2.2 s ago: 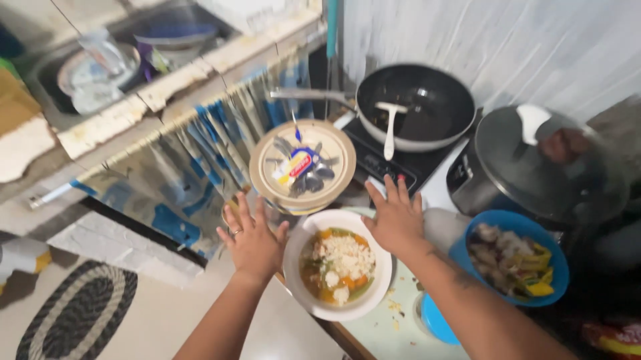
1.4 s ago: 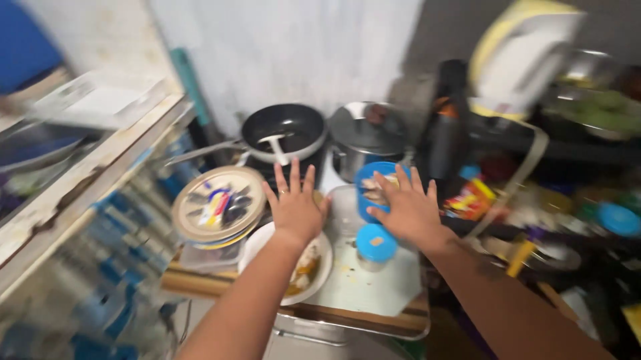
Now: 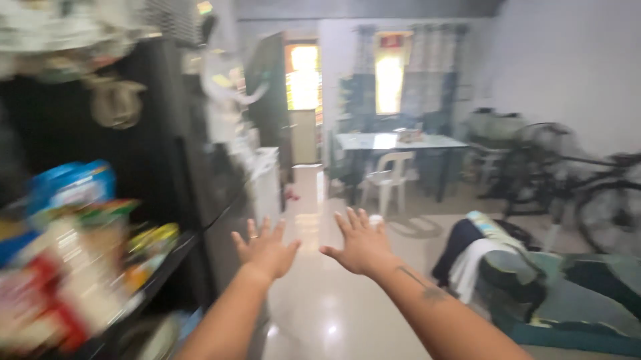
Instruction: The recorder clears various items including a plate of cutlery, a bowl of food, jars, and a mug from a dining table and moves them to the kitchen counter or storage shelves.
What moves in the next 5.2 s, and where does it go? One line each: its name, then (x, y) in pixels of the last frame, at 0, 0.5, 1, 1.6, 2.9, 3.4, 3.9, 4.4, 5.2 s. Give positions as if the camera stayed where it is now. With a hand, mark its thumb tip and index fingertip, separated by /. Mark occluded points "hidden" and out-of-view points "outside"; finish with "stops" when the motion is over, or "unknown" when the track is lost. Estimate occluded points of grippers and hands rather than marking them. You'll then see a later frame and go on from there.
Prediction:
left hand: (300, 242)/(282, 219) (320, 146)/(312, 133) (349, 125)/(342, 115) (342, 107)/(336, 100) (347, 103)/(343, 99) (357, 108)/(354, 105) (387, 108)/(385, 105) (403, 109)/(402, 107) (425, 113)/(422, 111)
right hand: (320, 250)/(339, 213) (342, 149)/(360, 130) (361, 131)/(375, 114) (356, 116)/(365, 105) (352, 108)/(357, 101) (366, 110)/(371, 105) (394, 110)/(400, 105) (412, 111)/(418, 107) (431, 113)/(434, 109)

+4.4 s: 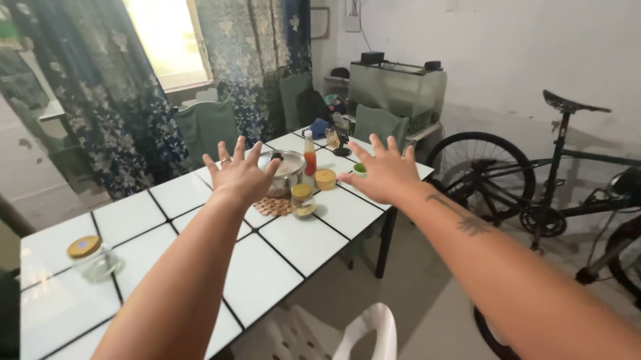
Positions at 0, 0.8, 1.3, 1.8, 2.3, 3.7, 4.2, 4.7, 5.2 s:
steel rice pot with glass lid: (281, 172) (281, 172) (281, 172) (281, 172) (281, 172) (271, 180) (270, 159) (269, 152) (269, 152)
red sauce bottle with white cap: (309, 155) (309, 155) (309, 155) (309, 155) (309, 155) (309, 155) (309, 155) (307, 151) (315, 128)
left hand: (275, 161)/(258, 141) (338, 125)/(318, 116) (300, 129)/(281, 124) (280, 146)/(261, 146) (269, 167)/(249, 163) (236, 196)/(249, 202) (252, 154)/(233, 154) (303, 143)/(284, 128) (326, 129)/(315, 126)
right hand: (340, 176)/(352, 140) (364, 129)/(360, 108) (328, 126)/(321, 110) (301, 137)/(294, 123) (290, 146)/(281, 134) (275, 158)/(271, 160) (277, 148)/(270, 142) (308, 142)/(304, 141) (314, 116)/(312, 113)

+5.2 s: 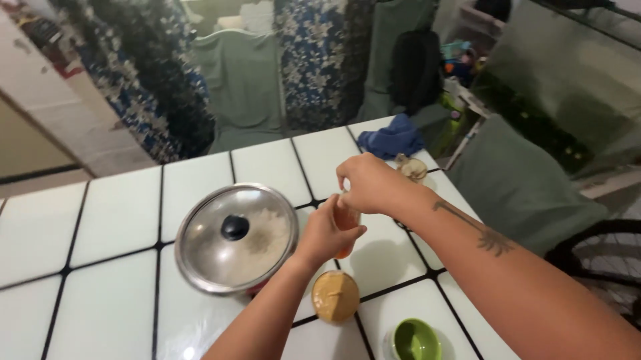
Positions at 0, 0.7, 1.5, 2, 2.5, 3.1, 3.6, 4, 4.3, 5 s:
red sauce bottle with white cap: (345, 222) (379, 183) (363, 185) (267, 220) outside hidden hidden hidden hidden hidden
amber glass mug: (411, 169) (404, 174) (394, 156) (312, 178) outside hidden hidden hidden hidden hidden
left hand: (367, 233)/(351, 205) (396, 195)/(380, 175) (382, 196)/(365, 176) (296, 219)/(260, 201) outside unknown
right hand: (347, 201)/(348, 188) (398, 179)/(418, 153) (394, 168)/(397, 143) (315, 196)/(298, 157) outside unknown

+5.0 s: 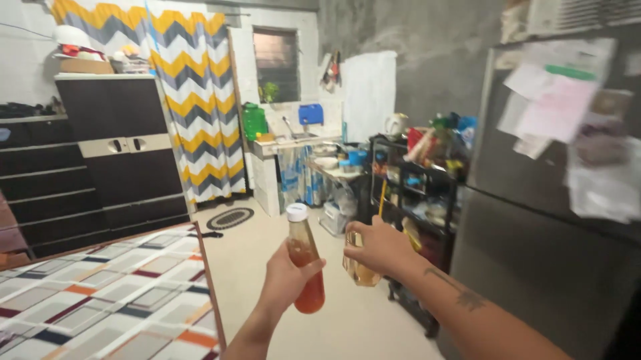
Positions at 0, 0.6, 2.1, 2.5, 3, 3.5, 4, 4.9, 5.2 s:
red sauce bottle with white cap: (304, 259) (299, 196) (279, 143) (275, 135) (275, 128) (268, 126) (266, 127) (273, 125) (273, 126)
amber glass mug: (360, 258) (332, 189) (300, 137) (291, 128) (288, 122) (278, 123) (276, 123) (279, 130) (279, 133)
left hand: (321, 258)/(305, 244) (309, 196)/(301, 193) (284, 144)/(281, 142) (279, 135)/(276, 134) (280, 128)/(276, 127) (271, 126)/(269, 125) (269, 126)/(267, 125) (277, 125)/(274, 125) (276, 126)/(274, 126)
right hand: (347, 252)/(350, 231) (326, 192)/(326, 183) (298, 141)/(298, 136) (290, 133)/(290, 129) (286, 126)/(286, 122) (276, 126)/(276, 123) (275, 126)/(275, 124) (279, 134)/(276, 131) (280, 137)/(277, 134)

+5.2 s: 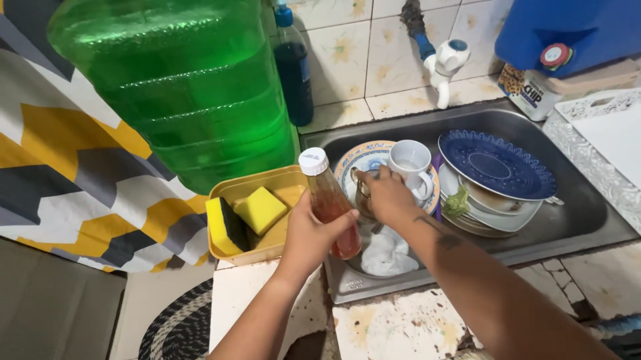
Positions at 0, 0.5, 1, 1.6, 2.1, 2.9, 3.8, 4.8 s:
red sauce bottle with white cap: (330, 204) (372, 203) outside hidden hidden hidden hidden hidden
amber glass mug: (366, 194) (369, 220) (376, 281) hidden hidden hidden hidden hidden
left hand: (355, 214)/(337, 196) (396, 219)/(381, 178) outside unknown
right hand: (369, 201)/(356, 173) (379, 177)/(372, 149) outside unknown

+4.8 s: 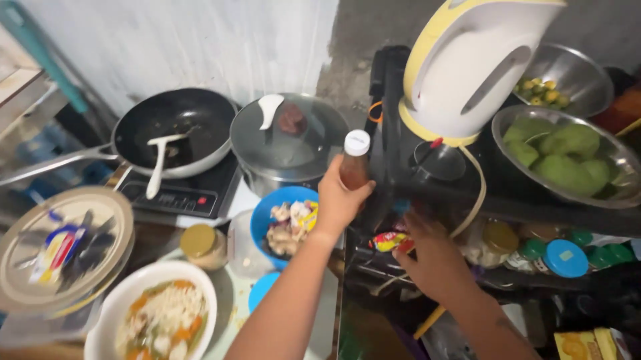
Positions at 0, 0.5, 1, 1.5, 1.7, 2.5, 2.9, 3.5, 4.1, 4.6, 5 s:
red sauce bottle with white cap: (355, 165) (373, 163) hidden hidden hidden hidden hidden hidden hidden hidden hidden
left hand: (375, 185)/(358, 162) (383, 172)/(374, 162) (383, 164)/(394, 167) (372, 193)/(374, 154) (365, 215)/(372, 167) outside unknown
right hand: (395, 250)/(406, 211) (404, 240)/(416, 205) (409, 236)/(421, 210) (402, 249)/(424, 207) (411, 281)/(435, 231) outside unknown

